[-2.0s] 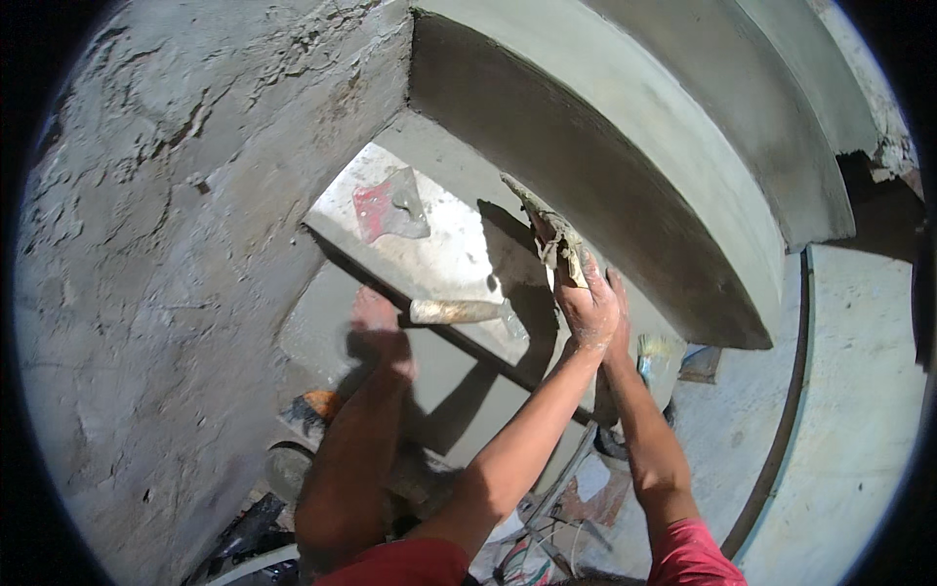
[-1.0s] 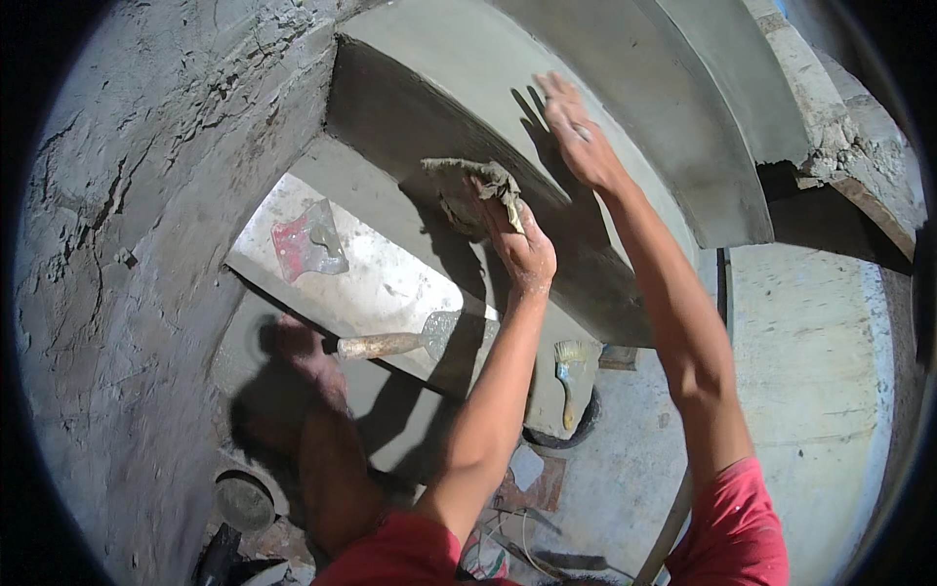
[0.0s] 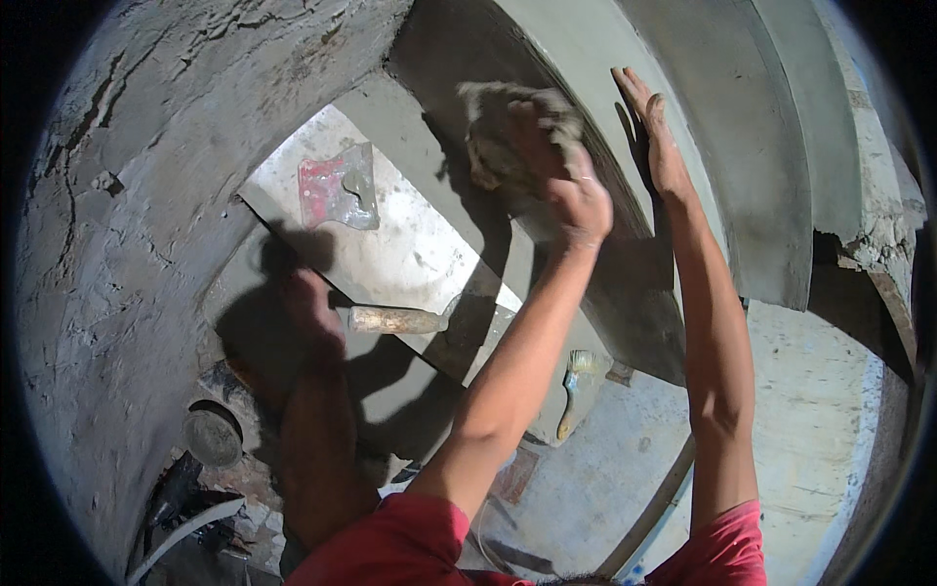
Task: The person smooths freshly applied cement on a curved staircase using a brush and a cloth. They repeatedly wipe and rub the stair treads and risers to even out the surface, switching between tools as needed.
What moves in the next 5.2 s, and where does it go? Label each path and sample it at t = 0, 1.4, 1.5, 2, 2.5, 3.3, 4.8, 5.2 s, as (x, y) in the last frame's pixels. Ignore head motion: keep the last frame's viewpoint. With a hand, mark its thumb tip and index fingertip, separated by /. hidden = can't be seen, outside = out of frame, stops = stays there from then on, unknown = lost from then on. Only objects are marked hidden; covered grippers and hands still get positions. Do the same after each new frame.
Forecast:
cement-stained cloth pad: (515, 135) (501, 124) (492, 79) (453, 93) (524, 140) (538, 170) (561, 175) (528, 151)
left hand: (576, 165)/(555, 150) (544, 112)/(509, 87) (539, 106)/(518, 90) (509, 73)/(489, 75) (566, 171)/(535, 137) (596, 200)/(564, 173) (602, 189)/(566, 151) (580, 178)/(537, 149)
right hand: (662, 100)/(618, 72) (666, 101)/(623, 76) (669, 99)/(621, 76) (665, 104)/(622, 77) (670, 102)/(622, 78) (663, 101)/(620, 79) (684, 104)/(628, 79) (668, 102)/(625, 79)

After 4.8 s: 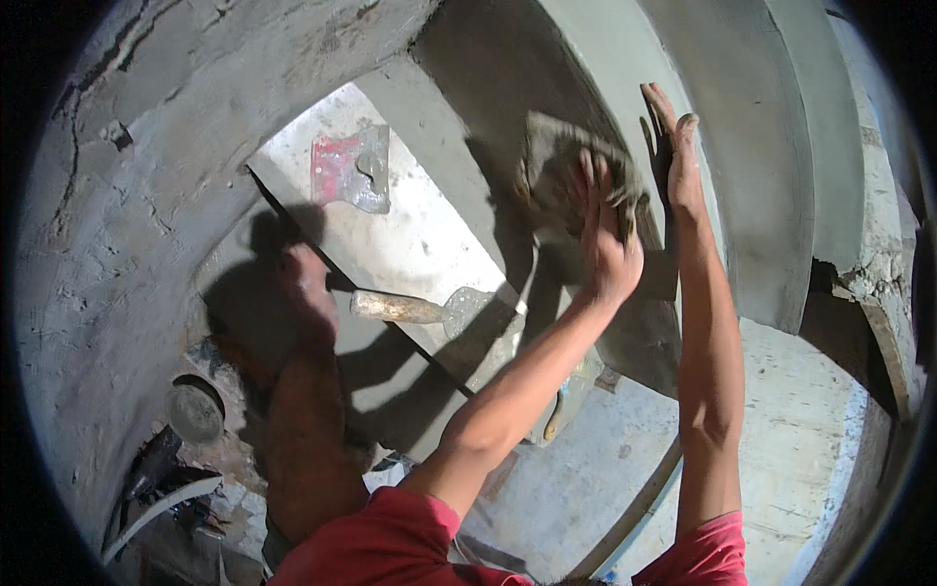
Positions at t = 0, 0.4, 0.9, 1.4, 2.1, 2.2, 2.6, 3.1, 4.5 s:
cement-stained cloth pad: (577, 173) (545, 146) (520, 166) (539, 152) (521, 129) (505, 133) (497, 126) (457, 90) (556, 169)
left hand: (616, 191)/(584, 150) (594, 178)/(555, 146) (555, 168)/(541, 166) (603, 223)/(556, 150) (561, 150)/(511, 133) (515, 147)/(505, 148) (544, 138)/(508, 129) (500, 115)/(478, 135) (565, 196)/(538, 173)
right hand: (704, 119)/(651, 88) (689, 115)/(647, 87) (691, 114)/(647, 85) (687, 113)/(647, 86) (684, 112)/(648, 88) stops

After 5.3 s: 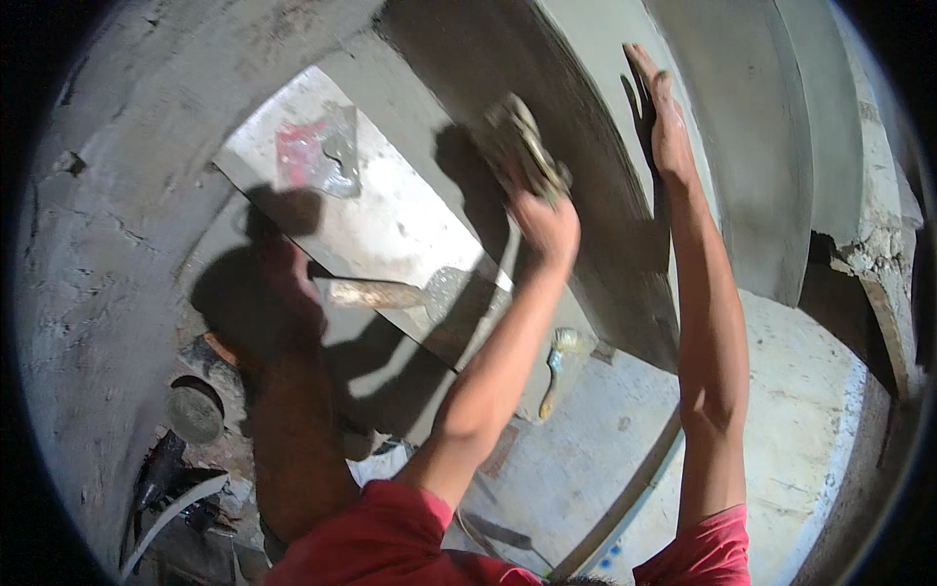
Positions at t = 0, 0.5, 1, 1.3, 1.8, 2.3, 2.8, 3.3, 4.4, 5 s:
cement-stained cloth pad: (524, 149) (519, 139) (536, 190) (557, 220) (503, 153) (587, 223) (569, 222) (585, 218) (572, 354) (420, 466)
left hand: (547, 189)/(515, 167) (556, 200)/(536, 191) (559, 212)/(540, 205) (575, 245)/(555, 225) (524, 185)/(491, 156) (616, 258)/(566, 224) (604, 246)/(564, 213) (616, 218)/(582, 173) (564, 372)/(554, 354) (416, 482)/(416, 448)

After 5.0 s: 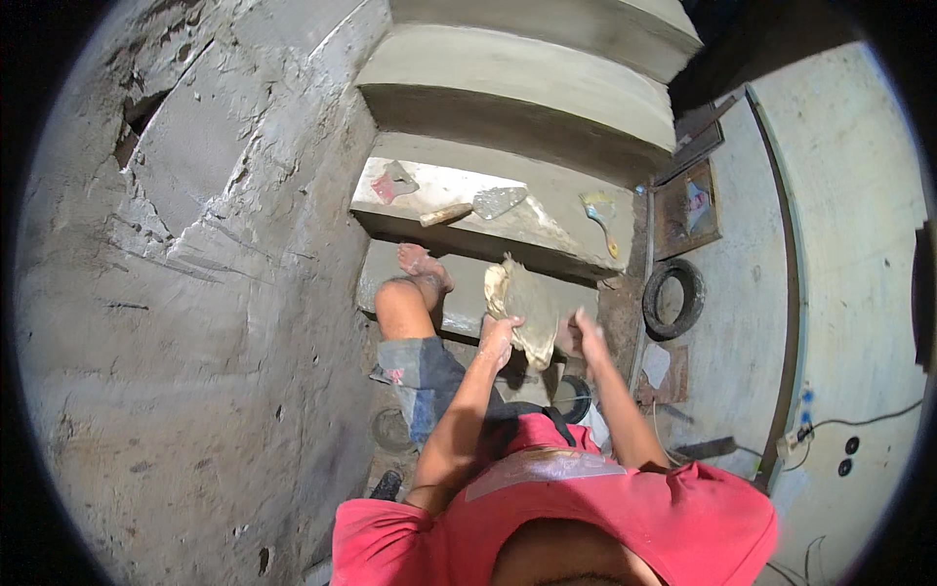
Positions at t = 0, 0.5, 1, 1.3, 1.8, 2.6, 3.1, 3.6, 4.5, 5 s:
cement-stained cloth pad: (523, 309) (544, 368) (565, 391) (569, 406) (563, 419) (610, 382) (639, 300) (637, 247) (568, 196) (518, 133)
left hand: (522, 319)/(517, 300) (540, 369)/(537, 357) (550, 384)/(549, 378) (551, 399)/(550, 392) (546, 417)/(549, 407) (609, 382)/(605, 373) (641, 301)/(628, 291) (646, 254)/(631, 251) (583, 193)/(575, 199) (542, 129)/(529, 135)
right hand: (578, 310)/(573, 315) (571, 380)/(560, 368) (590, 399)/(583, 383) (594, 417)/(585, 402) (546, 451)/(567, 435) (632, 443)/(627, 429) (718, 396)/(718, 388) (738, 264)/(726, 257) (519, 91)/(494, 85) (524, 91)/(493, 81)

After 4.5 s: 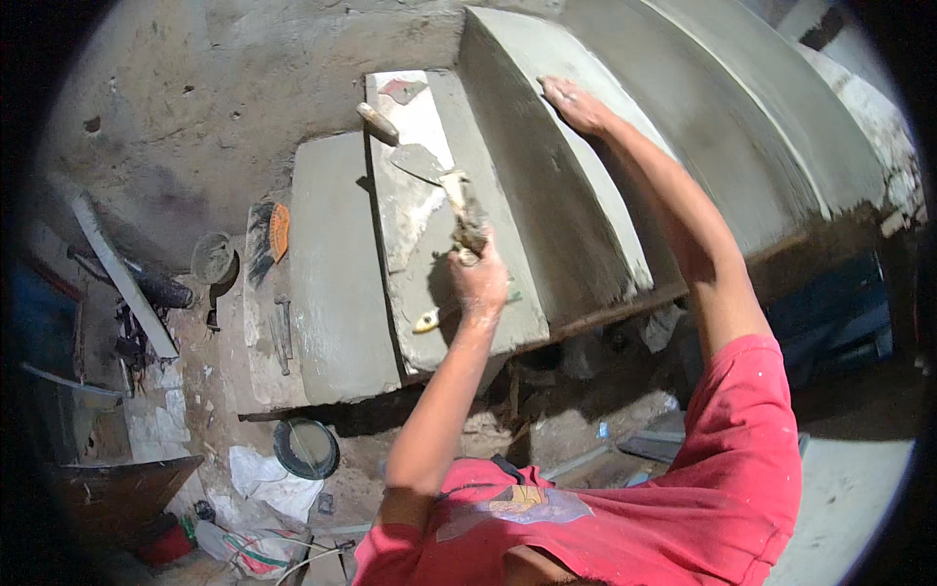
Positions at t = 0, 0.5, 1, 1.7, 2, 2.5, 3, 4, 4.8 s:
cement-stained cloth pad: (466, 217) (513, 138) (555, 150) (530, 155) (536, 165) (578, 234) (543, 213) (559, 265) (530, 169)
left hand: (480, 229)/(476, 242) (535, 153)/(524, 160) (562, 182)/(547, 175) (562, 194)/(546, 193) (566, 197)/(546, 198) (596, 245)/(578, 207) (569, 237)/(556, 236) (574, 269)/(553, 253) (560, 207)/(542, 209)
right hand: (545, 88)/(541, 81) (552, 93)/(546, 81) (552, 92)/(543, 79) (548, 89)/(543, 77) (547, 89)/(546, 77) (622, 192)/(607, 163) (613, 181)/(597, 153) (613, 176)/(596, 149) (588, 133)/(577, 116)

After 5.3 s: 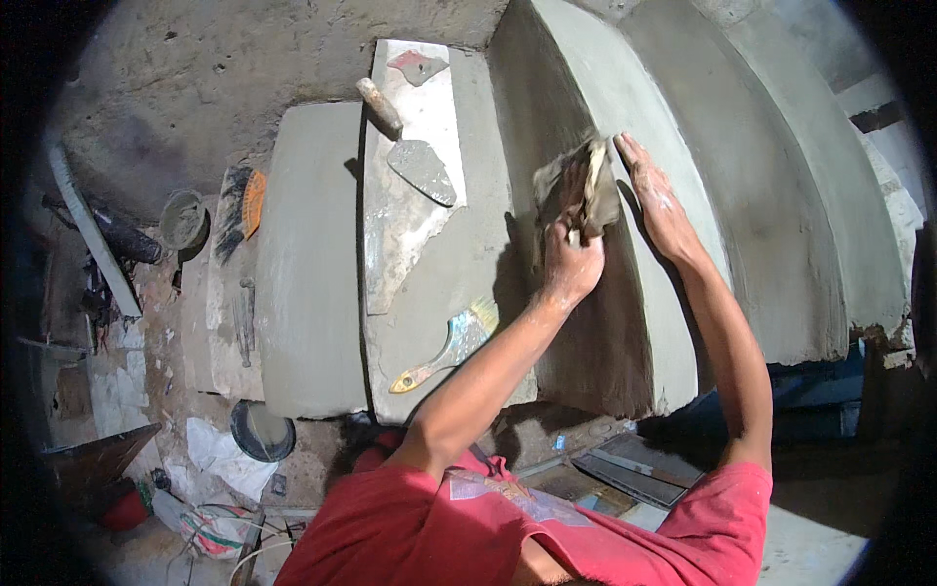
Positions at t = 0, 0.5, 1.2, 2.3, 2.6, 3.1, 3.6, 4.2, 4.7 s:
cement-stained cloth pad: (577, 188) (537, 103) (542, 87) (544, 38) (538, 39) (506, 35) (511, 77) (565, 188) (570, 246)
left hand: (590, 195)/(559, 179) (558, 151)/(542, 151) (558, 100)/(543, 101) (551, 56)/(533, 61) (547, 44)/(534, 47) (529, 50)/(515, 58) (523, 93)/(510, 95) (590, 211)/(558, 204) (586, 286)/(559, 260)

